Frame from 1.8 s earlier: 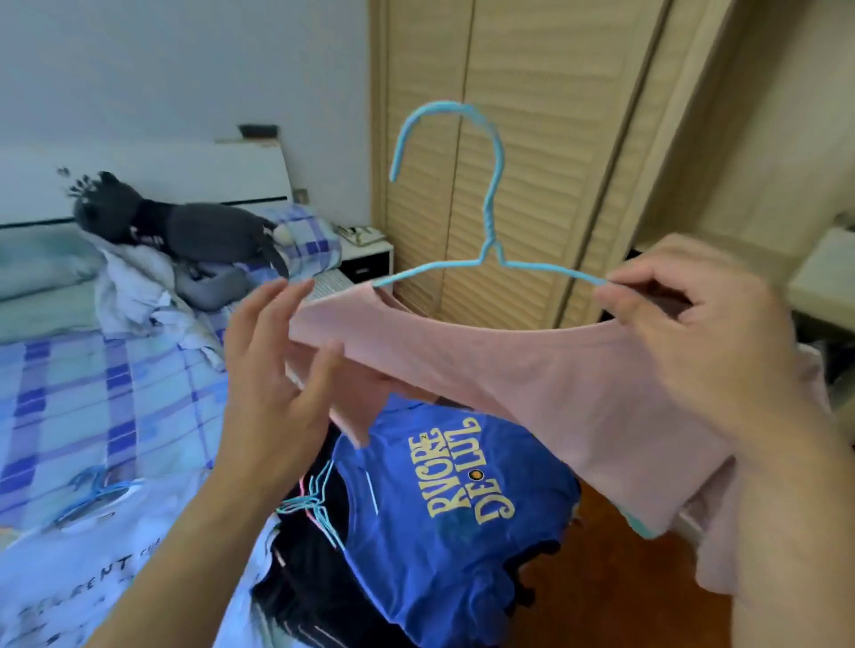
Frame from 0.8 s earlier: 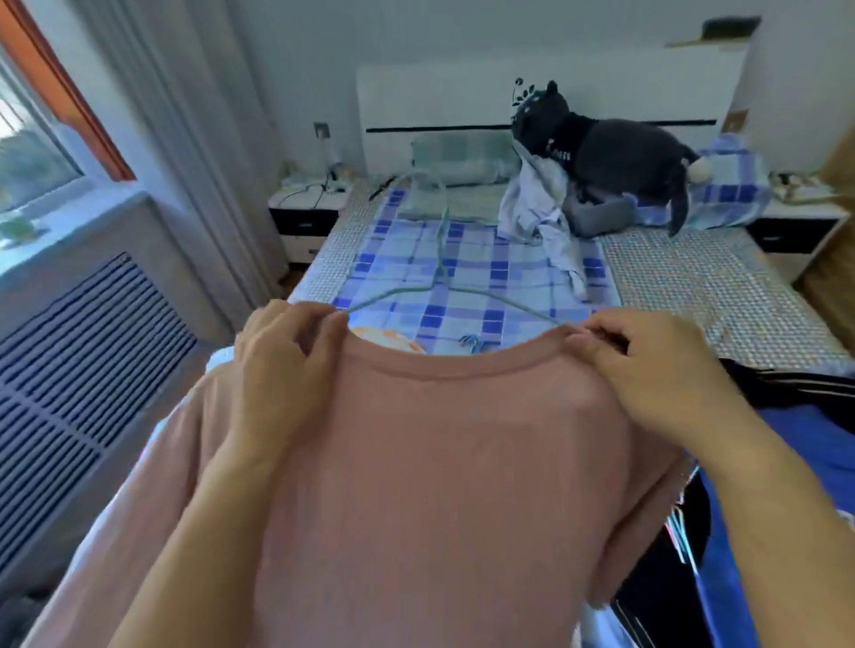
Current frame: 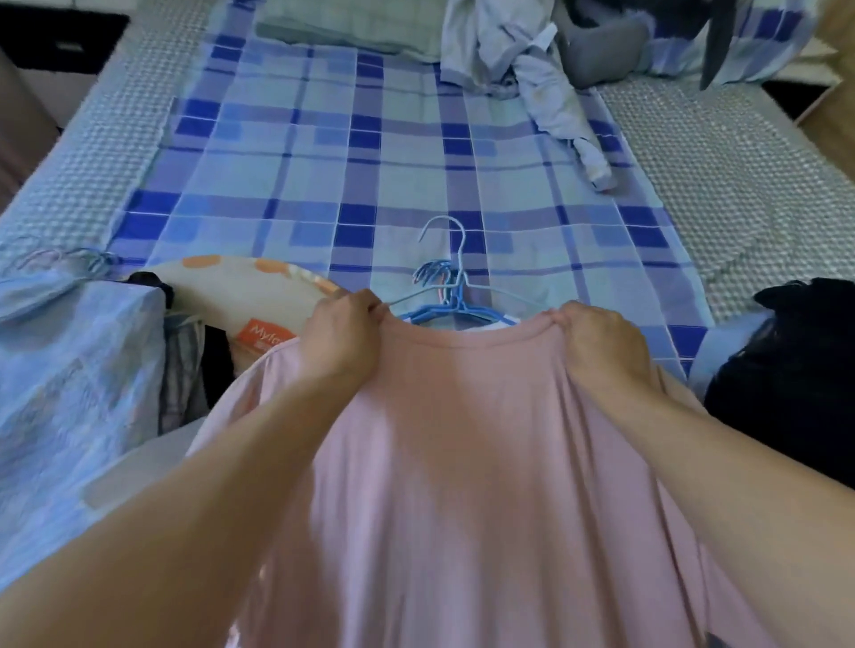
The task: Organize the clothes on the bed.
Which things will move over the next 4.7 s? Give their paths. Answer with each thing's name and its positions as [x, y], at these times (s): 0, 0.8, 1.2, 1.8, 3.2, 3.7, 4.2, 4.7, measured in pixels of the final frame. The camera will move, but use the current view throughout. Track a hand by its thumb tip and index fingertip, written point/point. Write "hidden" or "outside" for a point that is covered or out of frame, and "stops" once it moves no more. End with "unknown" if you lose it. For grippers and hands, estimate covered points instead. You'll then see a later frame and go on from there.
pink printed T-shirt on hanger: [461, 521] outside stops
blue Garfield T-shirt on hanger: hidden hidden hidden hidden hidden hidden [470, 487] [506, 588]
left hand: [374, 302]/[374, 307] [528, 533]/[505, 479] outside outside unknown
right hand: [577, 323]/[568, 326] [632, 511]/[627, 455] outside outside unknown

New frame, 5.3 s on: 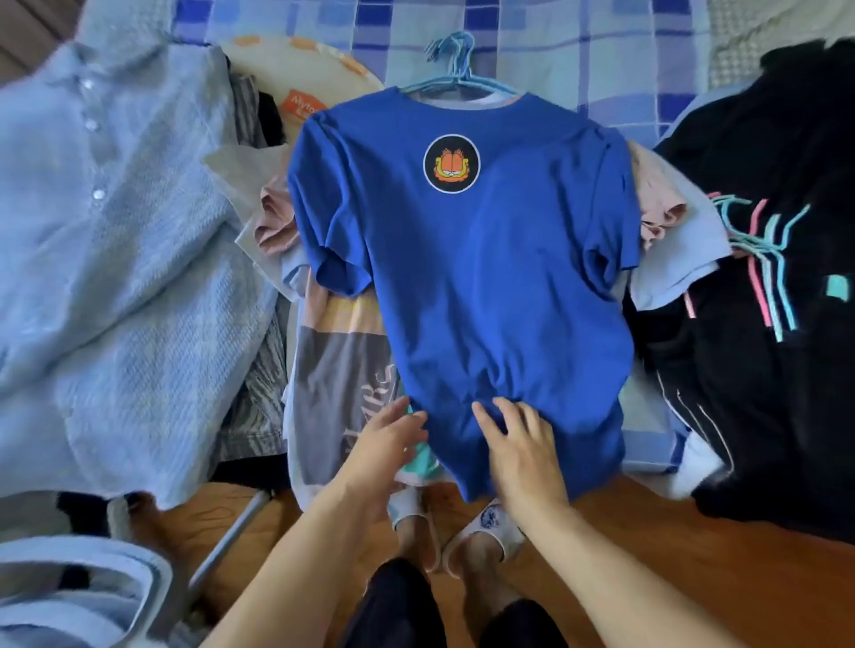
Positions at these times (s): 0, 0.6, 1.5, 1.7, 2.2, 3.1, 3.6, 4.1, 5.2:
blue Garfield T-shirt on hanger: [488, 281] [493, 283] [494, 288] [497, 286] [496, 273] [443, 321] [457, 331] stops
black T-shirt with teal tag on hanger: [822, 347] [822, 347] [822, 347] [822, 347] [822, 347] [822, 347] [822, 347] outside hidden
left hand: [423, 419]/[420, 402] [438, 390]/[439, 382] [499, 420]/[507, 395] [508, 441]/[526, 418] [482, 340]/[484, 341] [297, 472]/[287, 474] [471, 481]/[465, 470] [687, 442]/[674, 435] unknown
right hand: [502, 458]/[485, 413] [589, 444]/[598, 452] [559, 461]/[581, 457] [536, 431]/[547, 416] [607, 422]/[591, 417] [493, 513]/[495, 518] [701, 501]/[683, 502] [794, 329]/[798, 310] unknown

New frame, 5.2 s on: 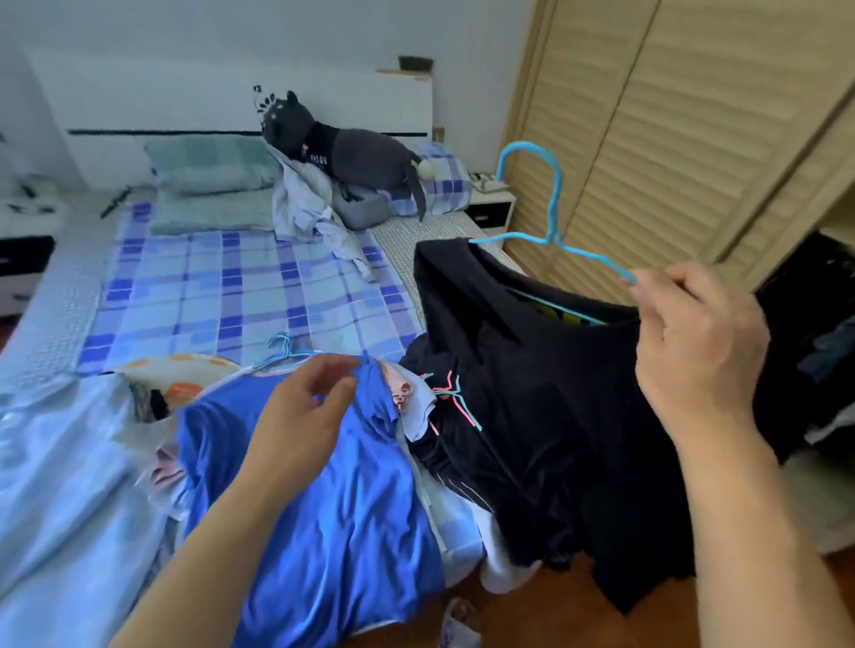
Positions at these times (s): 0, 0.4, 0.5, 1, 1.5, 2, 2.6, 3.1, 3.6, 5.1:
black T-shirt with teal tag on hanger: [574, 414] [380, 488] [289, 515] [256, 475] [299, 435] [309, 462] [279, 474] stops
black T-shirt with square logo on hanger: hidden hidden hidden [464, 362] [464, 362] [464, 362] [464, 362] [464, 362] [546, 352] outside
left hand: [354, 381]/[364, 366] outside/[19, 180] outside [100, 378]/[110, 374] [229, 403]/[218, 382] [254, 457]/[246, 438] [273, 563]/[278, 542] [343, 496]/[349, 491] [380, 488]/[387, 481] [290, 524]/[288, 493]
right hand: [646, 285]/[636, 278] [570, 143]/[551, 119] [463, 169]/[447, 139] [298, 314]/[293, 310] [316, 333]/[309, 335] [314, 352]/[310, 349] [406, 538]/[405, 523] [465, 450]/[456, 447] [487, 408]/[484, 411] [544, 525]/[541, 516]

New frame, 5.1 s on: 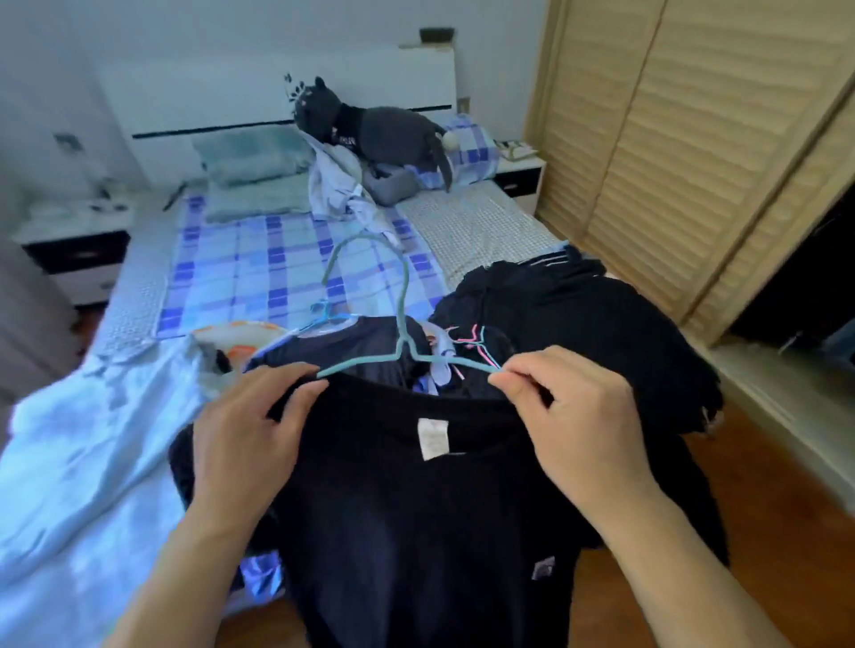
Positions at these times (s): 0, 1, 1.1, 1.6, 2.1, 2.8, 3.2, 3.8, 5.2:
black T-shirt with square logo on hanger: [434, 534] [326, 386] [329, 380] [329, 404] [329, 404] [329, 404] [329, 404] [329, 404] hidden
black T-shirt with red-white label on hanger: [601, 334] [601, 334] [601, 334] [601, 334] [601, 334] [583, 351] [584, 342] [746, 236] [278, 296]
left hand: [318, 372]/[317, 362] [261, 326]/[260, 331] [267, 320]/[266, 324] [288, 341]/[280, 328] [437, 374]/[432, 341] [420, 393]/[419, 390] [420, 419]/[427, 411] [552, 226]/[567, 214] [236, 297]/[234, 303]
right hand: [503, 365]/[506, 367] [358, 299]/[362, 306] [359, 295]/[365, 302] [344, 319]/[348, 307] [501, 402]/[493, 388] [492, 375]/[494, 368] [523, 346]/[518, 350] [827, 114]/[820, 112] [329, 267]/[333, 276]

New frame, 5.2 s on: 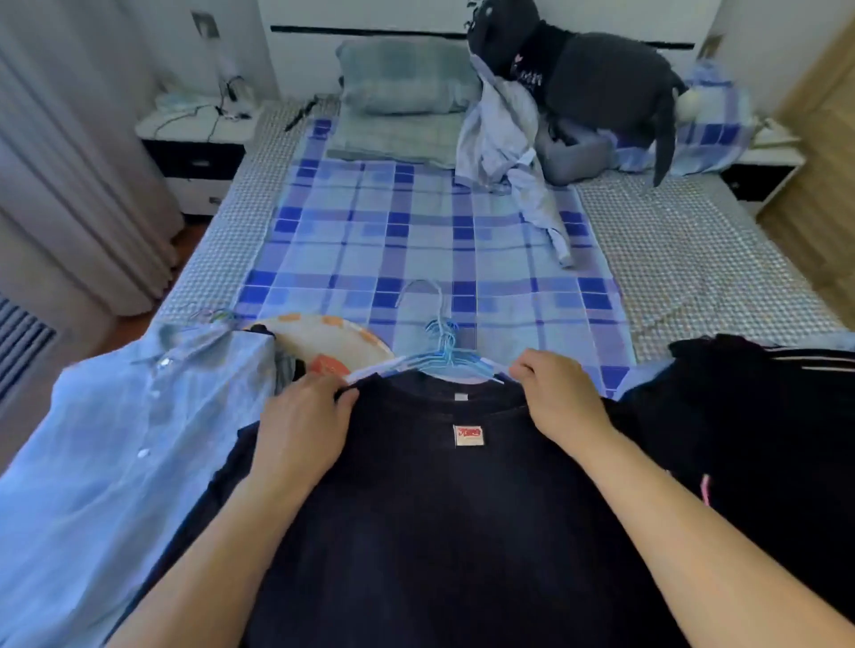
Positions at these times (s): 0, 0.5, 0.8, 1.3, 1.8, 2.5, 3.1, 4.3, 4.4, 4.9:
black T-shirt with red-white label on hanger: [448, 548] [427, 460] outside outside outside outside outside hidden hidden hidden
black Galaxy-print T-shirt on hanger: [788, 481] [788, 481] [788, 481] [788, 481] outside outside hidden [455, 514] [457, 518] [432, 539]
left hand: [351, 390]/[346, 391] [395, 384]/[394, 368] [402, 395]/[394, 364] [502, 612]/[484, 561] outside outside unknown
right hand: [520, 364]/[525, 388] [495, 380]/[494, 378] [482, 380]/[490, 360] outside [755, 609]/[758, 616] unknown

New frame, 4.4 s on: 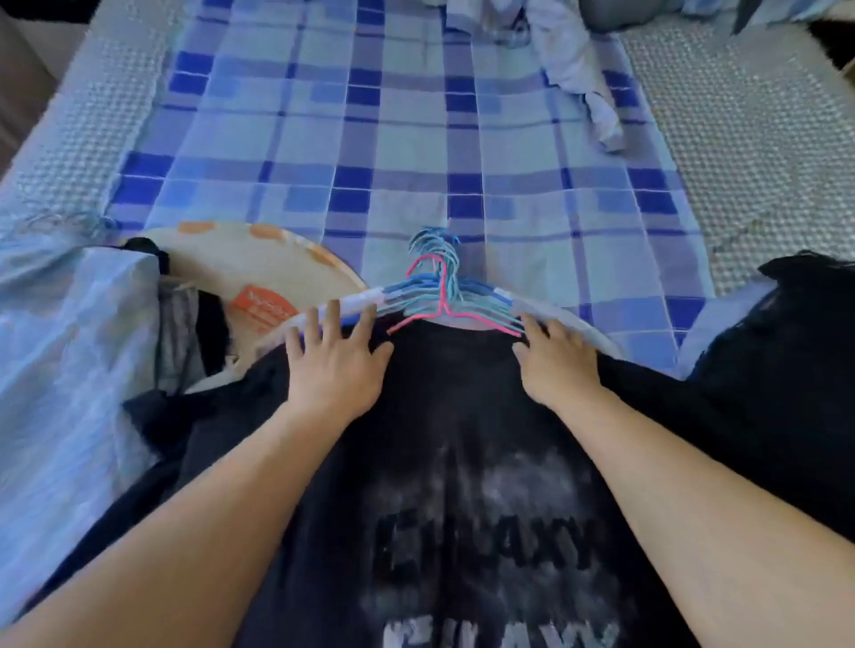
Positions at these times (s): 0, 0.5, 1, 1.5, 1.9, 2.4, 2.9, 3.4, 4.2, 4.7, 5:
black Galaxy-print T-shirt on hanger: [468, 521] [433, 563] [433, 563] [433, 563] [433, 563] [433, 563] [433, 563] [433, 563] [433, 563] hidden hidden
black T-shirt on pale pink hanger: [788, 387] [788, 387] [788, 387] [788, 387] [788, 387] outside outside outside hidden hidden hidden
left hand: [383, 346]/[365, 309] [404, 365]/[388, 312] [620, 546]/[644, 473] [727, 600]/[734, 537] [647, 622]/[610, 551] outside outside outside unknown
right hand: [522, 334]/[525, 313] [509, 361]/[522, 314] outside outside [838, 647]/[831, 610] outside/[836, 645] outside outside unknown

